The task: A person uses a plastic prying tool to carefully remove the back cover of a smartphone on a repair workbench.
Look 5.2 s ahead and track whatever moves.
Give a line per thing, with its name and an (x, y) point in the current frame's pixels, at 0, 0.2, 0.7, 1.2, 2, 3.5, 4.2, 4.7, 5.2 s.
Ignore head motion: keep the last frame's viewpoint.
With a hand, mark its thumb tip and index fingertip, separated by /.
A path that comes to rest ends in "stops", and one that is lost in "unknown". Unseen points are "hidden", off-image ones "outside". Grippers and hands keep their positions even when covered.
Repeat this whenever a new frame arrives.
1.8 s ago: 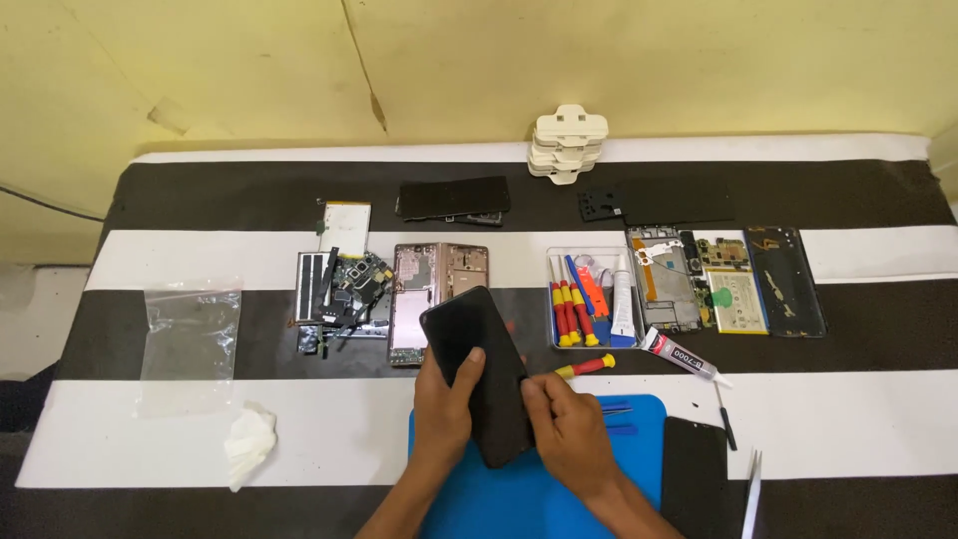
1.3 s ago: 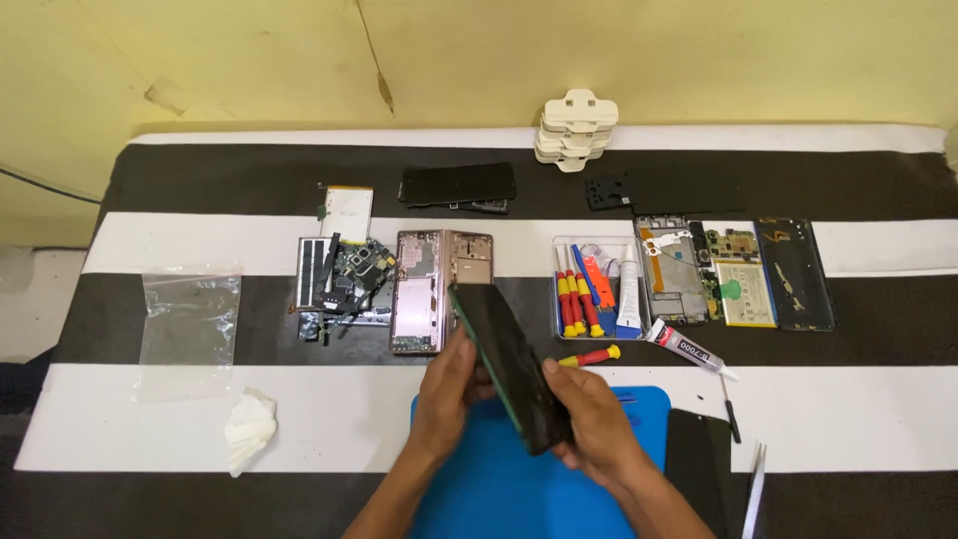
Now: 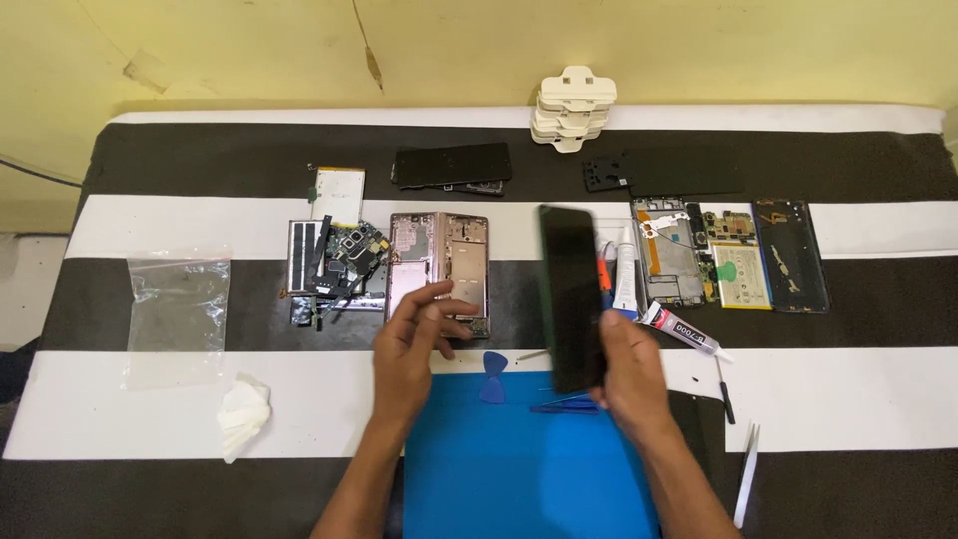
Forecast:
green smartphone: (572, 296) (507, 330) (591, 398) (609, 356) (588, 366) (495, 378) (547, 373) (529, 420) (462, 345)
left hand: (432, 307)/(452, 284) (529, 357)/(498, 312) (580, 407)/(576, 376) (578, 402)/(574, 372) (580, 408)/(571, 385) (471, 321)/(484, 315) (452, 332)/(496, 327) (530, 395)/(577, 388) (414, 307)/(484, 293)
right hand: (611, 312)/(584, 347) (552, 343)/(547, 370) (621, 310)/(607, 331) (688, 289)/(653, 292) (627, 313)/(594, 324) (505, 409)/(491, 383) (588, 353)/(583, 338) (619, 327)/(602, 313) (570, 434)/(565, 416)

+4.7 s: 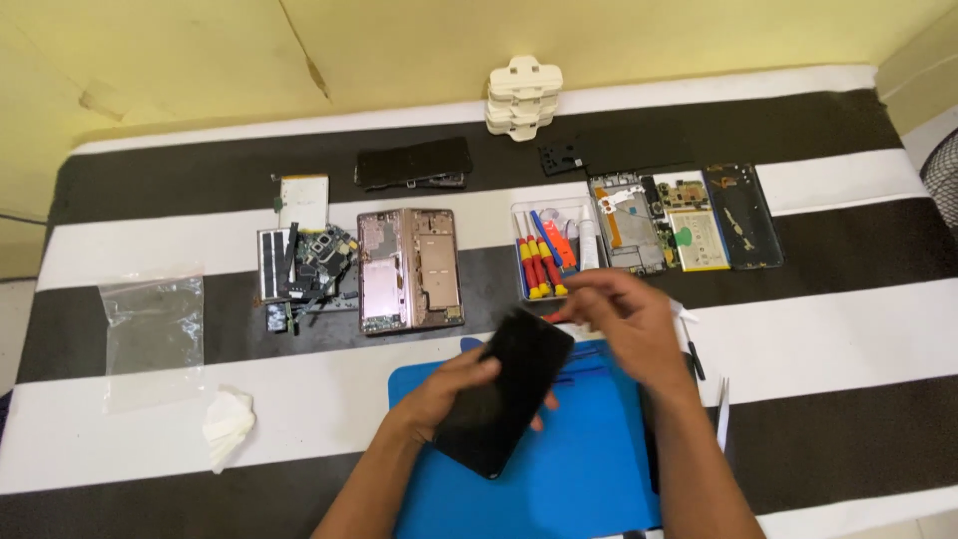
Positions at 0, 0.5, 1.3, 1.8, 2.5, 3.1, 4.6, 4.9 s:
green smartphone: (503, 392) (434, 330) (458, 337) (464, 331) (443, 336) (398, 323) (432, 339) (428, 334)
dark blue plastic pry lever: hidden (537, 386) (537, 386) (537, 386) (537, 386) (537, 386) hidden (503, 382)
left hand: (499, 367)/(547, 359) (383, 298)/(451, 278) (420, 310)/(486, 296) (433, 303)/(495, 293) (416, 317)/(444, 270) (375, 308)/(409, 277) (406, 321)/(446, 286) (401, 315)/(439, 282)
right hand: (580, 296)/(565, 285) (550, 407)/(544, 391) (695, 282)/(695, 278) (689, 281)/(690, 277) (658, 284)/(657, 284) (540, 378)/(538, 364) (508, 388)/(498, 377) (516, 382)/(500, 370)

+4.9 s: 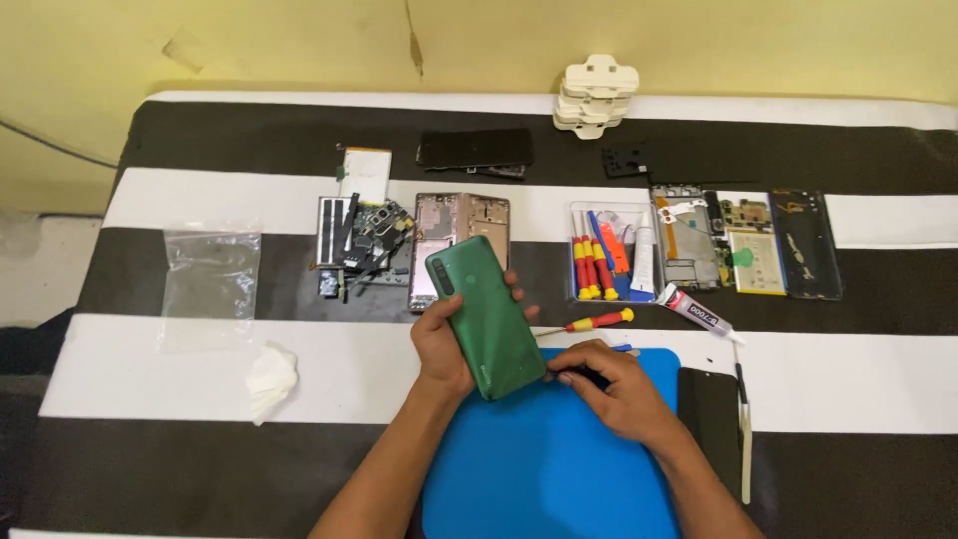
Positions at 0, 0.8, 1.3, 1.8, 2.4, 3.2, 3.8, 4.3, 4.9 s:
green smartphone: (485, 317) (472, 316) (481, 326) (476, 329) (481, 329) (463, 316) (466, 307) (464, 307) (485, 330)
metal tweezers: hidden (583, 367) (583, 372) (582, 380) (583, 377) (619, 346) stops
blue plastic spudger: (620, 349) (591, 349) (603, 328) stops
dark blue plastic pry lever: (576, 373) (607, 419) stops
left hand: (463, 295)/(501, 268) (450, 300)/(483, 252) (451, 290)/(498, 277) (446, 286)/(476, 253) (455, 286)/(481, 256) (410, 279)/(470, 262) (431, 287)/(429, 259) (431, 281)/(427, 243) (444, 297)/(486, 249)
right hand: (563, 377)/(549, 364) (595, 370)/(589, 363) (610, 355)/(602, 335) (585, 385)/(578, 372) (582, 380)/(582, 364) (528, 376)/(530, 351) (512, 390)/(522, 373) (513, 389)/(519, 365) (529, 391)/(525, 379)

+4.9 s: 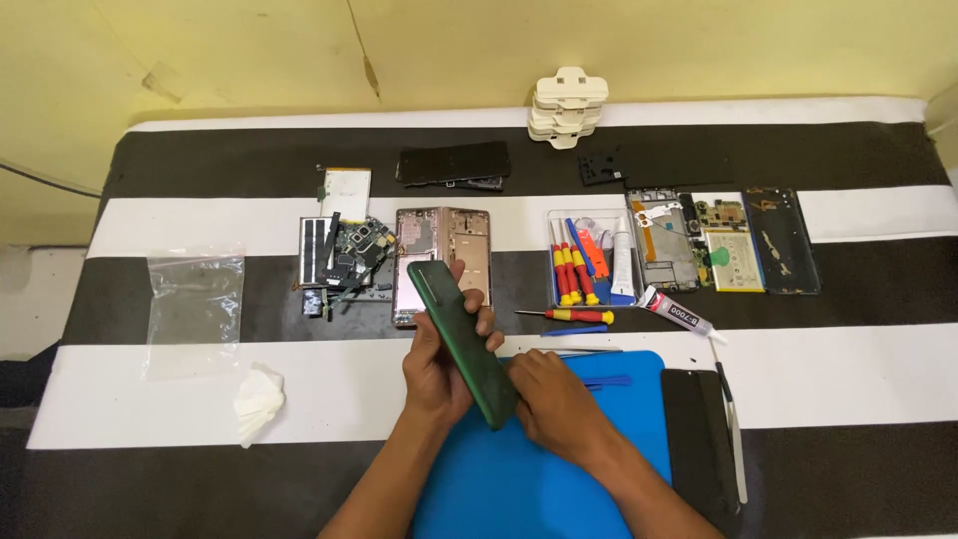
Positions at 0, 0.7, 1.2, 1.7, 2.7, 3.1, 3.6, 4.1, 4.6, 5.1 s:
blue triangular prying pick: (524, 368) (550, 346) (540, 373) (539, 371) (545, 371) (542, 372) (540, 372) (534, 360) (530, 353) (542, 359)
left hand: (418, 312)/(460, 263) (448, 311)/(443, 285) (493, 328)/(465, 307) (493, 332)/(458, 305) (497, 333)/(462, 305) stops
right hand: (514, 401)/(509, 390) (557, 361)/(550, 345) (537, 380)/(540, 372) (531, 382)/(544, 381) (539, 381)/(543, 377) (538, 385)/(542, 380) (533, 385)/(534, 359) (530, 372)/(533, 362) (526, 362)/(532, 358) (542, 363)/(536, 353)

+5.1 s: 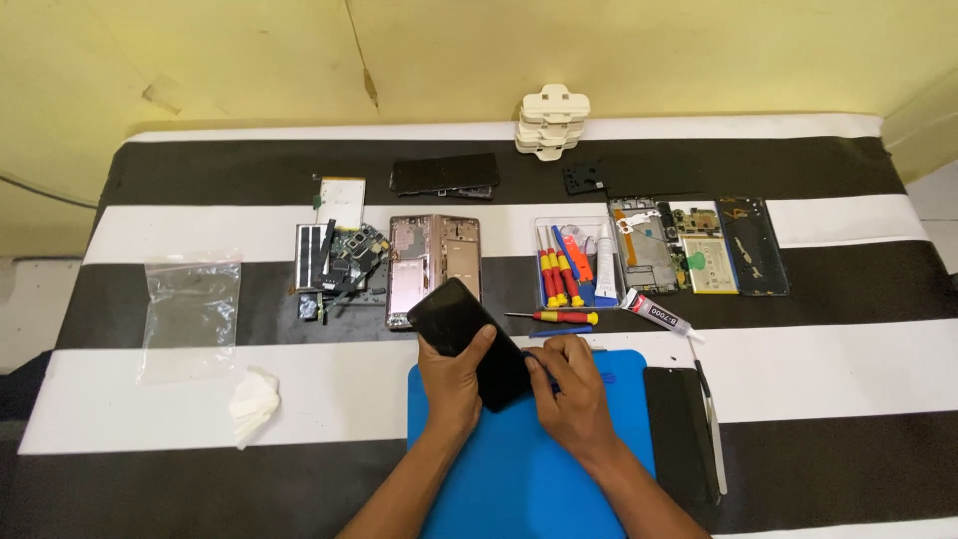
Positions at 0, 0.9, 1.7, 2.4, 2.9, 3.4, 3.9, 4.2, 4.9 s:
blue triangular prying pick: (530, 356) (527, 356) (519, 344) (514, 339) (519, 343) (540, 377) (522, 340) (530, 353) (529, 360)
left hand: (493, 330)/(455, 304) (500, 331)/(463, 309) (506, 329)/(467, 321) stops
right hand: (530, 360)/(525, 350) (526, 363)/(526, 363) (516, 343)/(517, 358) (507, 337)/(511, 355) (515, 343)/(516, 358) (540, 383)/(537, 387) (515, 336)/(517, 351) (528, 351)/(525, 363) (529, 367)/(527, 373)

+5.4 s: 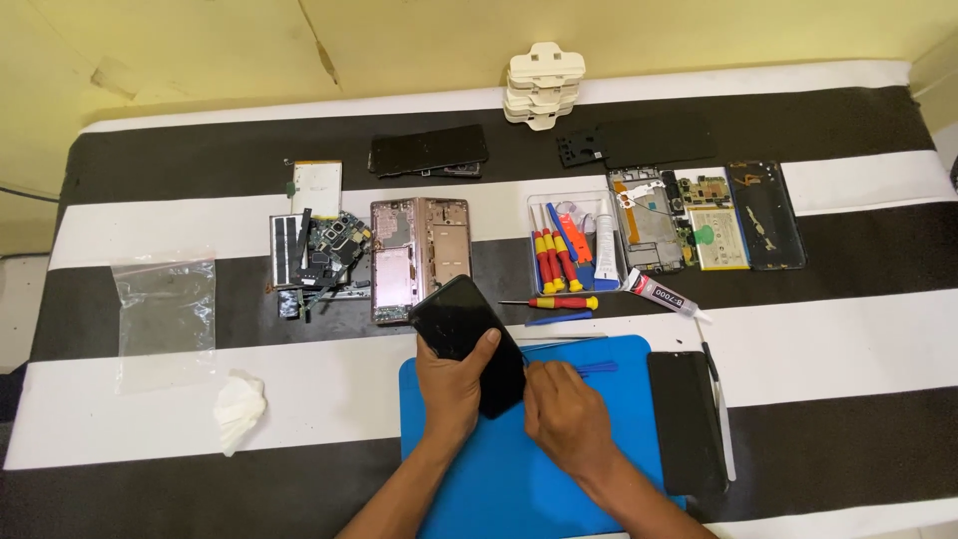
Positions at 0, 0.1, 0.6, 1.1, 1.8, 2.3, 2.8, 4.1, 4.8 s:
green smartphone: (469, 344) (467, 345) (466, 345) (450, 364) (436, 369) (423, 372) (412, 380) (417, 371) (426, 377)
blue triangular prying pick: (527, 365) (524, 364) (602, 336) (545, 396) (548, 404) (529, 410) (526, 408) (524, 406) (538, 413)
left hand: (496, 332)/(460, 311) (496, 333)/(458, 310) (482, 332)/(442, 305) (480, 393)/(471, 335) (460, 358)/(430, 328) (453, 363)/(430, 331) (455, 373)/(431, 345) (452, 363)/(436, 341) (447, 371)/(443, 347)
right hand: (525, 375)/(525, 375) (522, 375)/(521, 372) (599, 344)/(591, 346) (541, 401)/(547, 396) (538, 408)/(540, 391) (520, 413)/(521, 427) (517, 409)/(516, 433) (513, 405)/(525, 431) (526, 416)/(528, 404)

